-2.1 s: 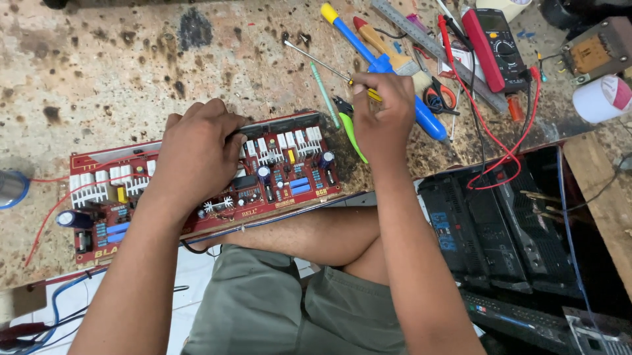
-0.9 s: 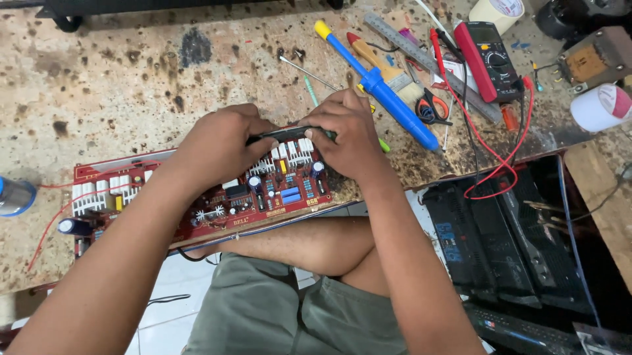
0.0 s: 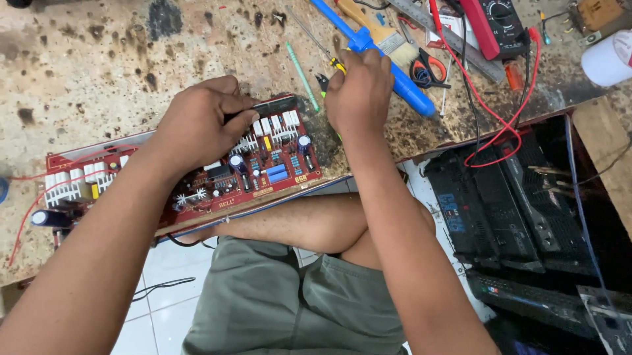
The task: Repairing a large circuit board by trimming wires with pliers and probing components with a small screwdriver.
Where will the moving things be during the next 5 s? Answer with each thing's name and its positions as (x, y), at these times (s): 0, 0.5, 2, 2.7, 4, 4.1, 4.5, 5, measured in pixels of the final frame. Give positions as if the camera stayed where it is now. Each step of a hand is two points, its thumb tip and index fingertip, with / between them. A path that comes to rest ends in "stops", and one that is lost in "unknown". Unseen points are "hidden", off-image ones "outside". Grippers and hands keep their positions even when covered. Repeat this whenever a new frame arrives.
yellow-handled screwdriver: (331, 57) (378, 32) (367, 87) (368, 82) stops
large red circuit board: (184, 176) (184, 176) (188, 174) (194, 167) (204, 156) (197, 155) (190, 173) (215, 169)
right hand: (342, 72)/(342, 51) (378, 58)/(390, 27) (380, 104)/(375, 80) (436, 65)/(434, 62) (444, 64)/(437, 58) (422, 69)/(422, 56) (397, 77)/(404, 57) (311, 93)/(313, 80)

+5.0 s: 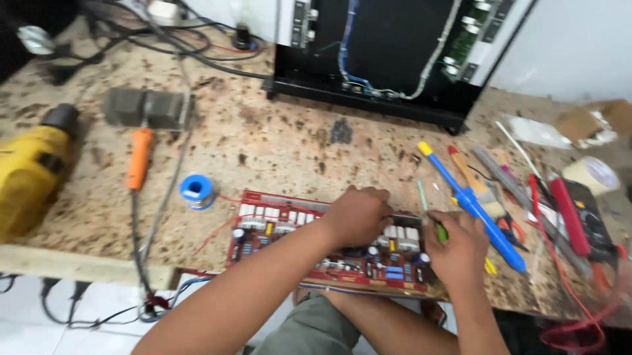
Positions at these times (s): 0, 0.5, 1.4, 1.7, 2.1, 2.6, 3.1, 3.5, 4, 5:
thin mint-green stick tool: (424, 199) (421, 203) (468, 244) (484, 229) (459, 223) (456, 220) (453, 220) (450, 218) (452, 221) (459, 224)
left hand: (390, 220)/(386, 218) (388, 222)/(387, 220) (385, 224)/(386, 218) (390, 223)/(393, 217) (397, 222)/(398, 219) (394, 222)/(386, 226) (391, 221)/(386, 224) (391, 220)/(387, 225) (391, 223)/(388, 225) (393, 226)/(399, 222)
right hand: (428, 222)/(434, 214) (419, 209)/(428, 211) (466, 248)/(450, 244) (477, 239)/(463, 235) (457, 231)/(441, 232) (449, 231)/(435, 237) (445, 230)/(436, 233) (442, 230)/(433, 233) (450, 232)/(432, 231) (457, 234)/(441, 235)

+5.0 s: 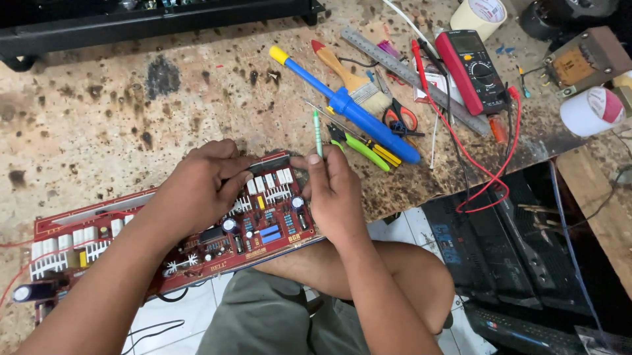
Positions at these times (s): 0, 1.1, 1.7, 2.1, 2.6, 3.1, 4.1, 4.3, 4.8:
thin mint-green stick tool: (319, 143) (314, 140) (318, 138) (302, 144) (288, 151) (287, 153) (290, 152) (294, 150) (342, 174)
large red circuit board: (178, 239) (209, 225) (225, 221) (232, 217) (215, 223) (202, 228) (194, 229) (188, 230) (187, 234)
left hand: (248, 177)/(258, 168) (247, 171)/(258, 176) (241, 185)/(254, 164) (240, 186)/(252, 166) (231, 181)/(245, 174) (246, 175)/(267, 159) (255, 169)/(262, 168) (261, 171)/(269, 165) (269, 172)/(278, 163)
right hand: (318, 157)/(306, 164) (310, 157)/(306, 166) (311, 154)/(314, 145) (291, 157)/(302, 145) (280, 163)/(289, 147) (277, 167)/(290, 150) (283, 163)/(285, 151) (290, 160)/(291, 150) (347, 195)/(341, 180)

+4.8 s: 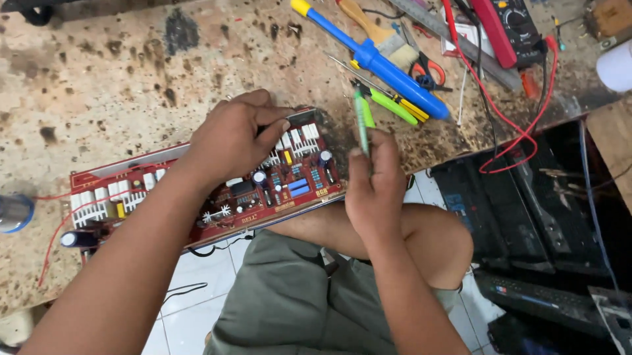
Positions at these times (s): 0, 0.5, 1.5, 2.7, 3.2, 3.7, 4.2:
thin mint-green stick tool: (362, 126) (333, 147) (327, 149) (327, 150) (336, 147) (339, 155) (333, 154)
right hand: (368, 148)/(361, 133) (349, 167)/(350, 144) (339, 176)/(333, 153) (341, 185)/(344, 164) (356, 181)/(352, 167) (352, 182)/(351, 165) (341, 178)/(348, 163)

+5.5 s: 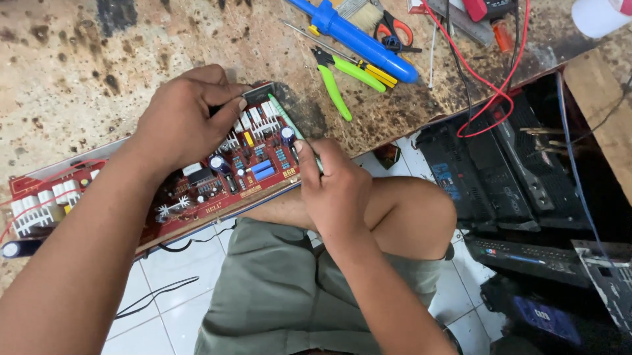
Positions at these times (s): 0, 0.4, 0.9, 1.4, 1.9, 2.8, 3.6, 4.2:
thin mint-green stick tool: (294, 130) (298, 135) (297, 133) (299, 132) (309, 137) (287, 153) (269, 137) (283, 131)
right hand: (301, 148)/(307, 146) (310, 163)/(313, 142) (317, 175)/(315, 142) (314, 165)/(324, 164) (326, 165)/(331, 169) (306, 186)/(311, 178) (286, 164)/(289, 155) (302, 166)/(301, 154)

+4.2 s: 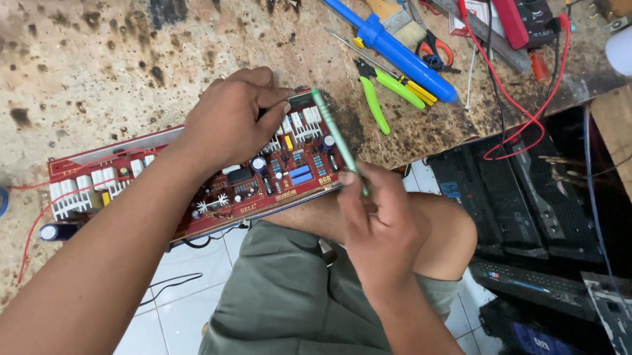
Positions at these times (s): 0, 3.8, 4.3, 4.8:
right hand: (352, 175)/(353, 164) outside outside outside

